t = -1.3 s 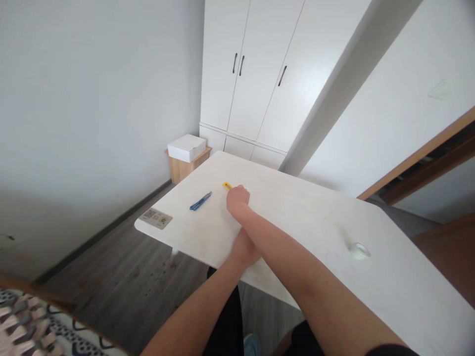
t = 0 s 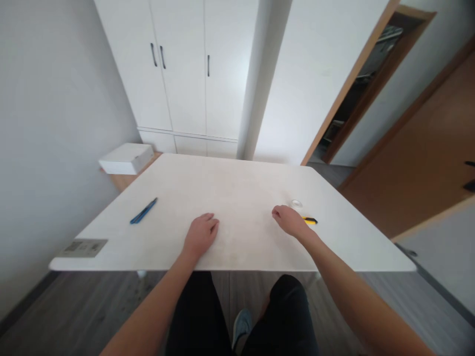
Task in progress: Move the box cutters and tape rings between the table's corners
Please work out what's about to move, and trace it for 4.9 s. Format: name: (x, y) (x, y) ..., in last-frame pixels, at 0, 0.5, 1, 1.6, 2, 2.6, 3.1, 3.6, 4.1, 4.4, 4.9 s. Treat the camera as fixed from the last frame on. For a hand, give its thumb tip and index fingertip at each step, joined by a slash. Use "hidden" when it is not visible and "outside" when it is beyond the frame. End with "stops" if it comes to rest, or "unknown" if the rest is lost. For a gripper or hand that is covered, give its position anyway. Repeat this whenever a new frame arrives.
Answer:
blue box cutter: (144, 212) (163, 207) (180, 203) (305, 227) stops

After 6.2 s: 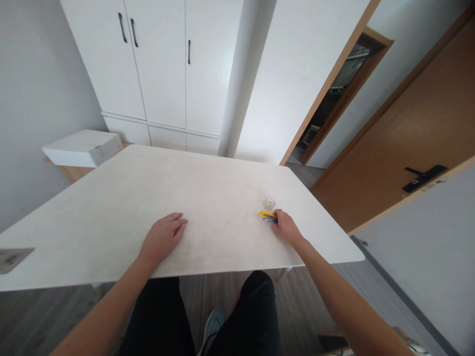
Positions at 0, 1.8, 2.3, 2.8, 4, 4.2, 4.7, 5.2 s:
yellow and black box cutter: (270, 215) (135, 197) (120, 203) (104, 210) stops
blue box cutter: (272, 220) (132, 191) (118, 196) (103, 201) stops
stack of clear tape rings: (269, 203) (131, 205) (135, 199) stops
left hand: (185, 224)/(188, 222) (182, 224)/(188, 221) (175, 218)/(188, 224) (182, 225)/(187, 225) stops
right hand: (276, 223)/(272, 215) (119, 207)/(134, 200) unknown

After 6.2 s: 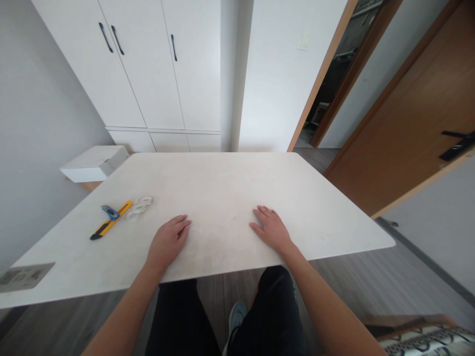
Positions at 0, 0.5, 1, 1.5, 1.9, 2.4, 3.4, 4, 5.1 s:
stack of clear tape rings: (140, 207) (140, 207) (140, 207) (136, 208) (133, 209) (127, 216) (126, 217) (127, 218) (224, 198)
right hand: (252, 223)/(253, 210) (252, 223)/(253, 210) (188, 205)/(184, 199) unknown

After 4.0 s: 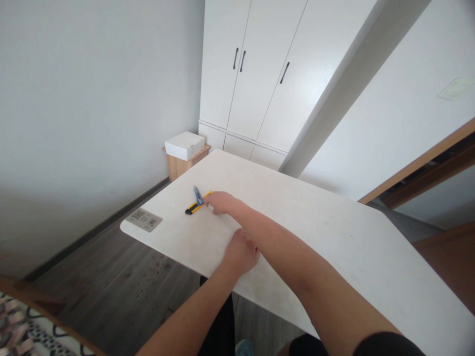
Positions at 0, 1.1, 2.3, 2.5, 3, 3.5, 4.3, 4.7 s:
stack of clear tape rings: (211, 208) (297, 231) (301, 232) (301, 232) (296, 232) (294, 231) (293, 232) (315, 234)
right hand: (214, 212)/(206, 207) (299, 236)/(291, 224) (330, 276)/(327, 264) (317, 251)/(318, 240) (295, 236)/(292, 225) (295, 240)/(289, 227) (297, 239)/(290, 229) (322, 243)/(312, 230)

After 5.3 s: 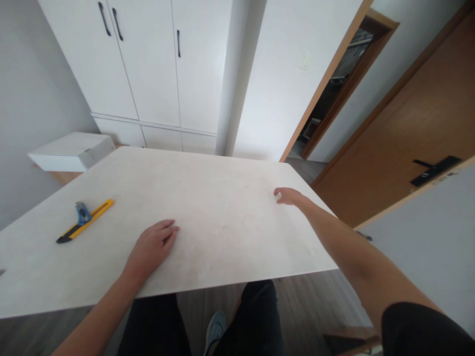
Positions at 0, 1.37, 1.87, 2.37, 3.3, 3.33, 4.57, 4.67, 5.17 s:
yellow and black box cutter: (85, 222) (85, 222) (80, 227) (106, 213) (276, 214) stops
blue box cutter: (83, 213) (83, 213) (83, 213) (83, 213) (83, 213) (83, 213) (92, 214) (129, 209) (279, 221)
left hand: (176, 232)/(179, 229) (162, 227)/(176, 217) unknown
right hand: (279, 202)/(275, 196) (69, 214)/(85, 208) (78, 220)/(88, 215) (117, 216)/(123, 207) (283, 217)/(275, 210) (283, 217)/(276, 209) (92, 216)/(102, 216) (131, 209)/(137, 211) (285, 225)/(280, 222)

